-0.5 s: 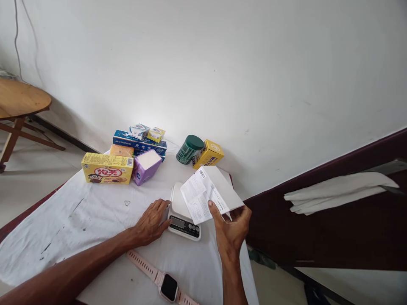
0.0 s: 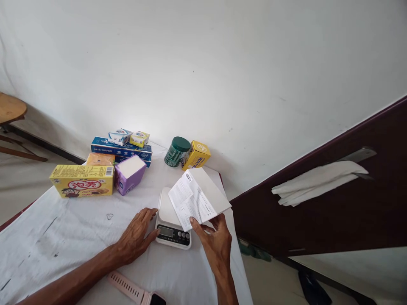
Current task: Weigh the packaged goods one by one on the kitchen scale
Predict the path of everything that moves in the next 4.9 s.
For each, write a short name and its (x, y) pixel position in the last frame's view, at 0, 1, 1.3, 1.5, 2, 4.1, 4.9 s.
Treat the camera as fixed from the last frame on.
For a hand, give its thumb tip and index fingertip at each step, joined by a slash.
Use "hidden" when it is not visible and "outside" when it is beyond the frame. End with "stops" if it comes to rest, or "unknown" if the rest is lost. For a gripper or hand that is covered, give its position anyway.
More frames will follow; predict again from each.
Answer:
white cardboard box: (198, 198) (210, 173) (212, 167) stops
purple and white pack: (130, 174) (130, 174) (130, 174) (130, 174) (143, 177) (165, 168) (165, 168)
left hand: (156, 229)/(160, 212) (157, 231)/(159, 210) (158, 231)/(160, 213) (157, 232)/(160, 216) (154, 232)/(157, 216) (155, 227)/(159, 217) (158, 231)/(159, 222)

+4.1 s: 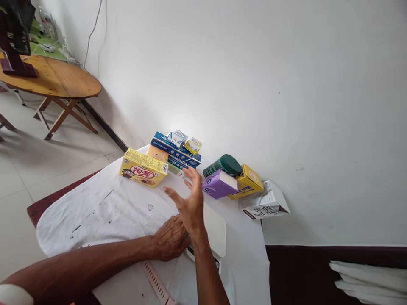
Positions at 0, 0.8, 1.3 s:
yellow snack box with red logo: (144, 169) (142, 172) (177, 180)
right hand: (168, 186)/(186, 168) (147, 179)/(158, 172) (181, 204)/(192, 191)

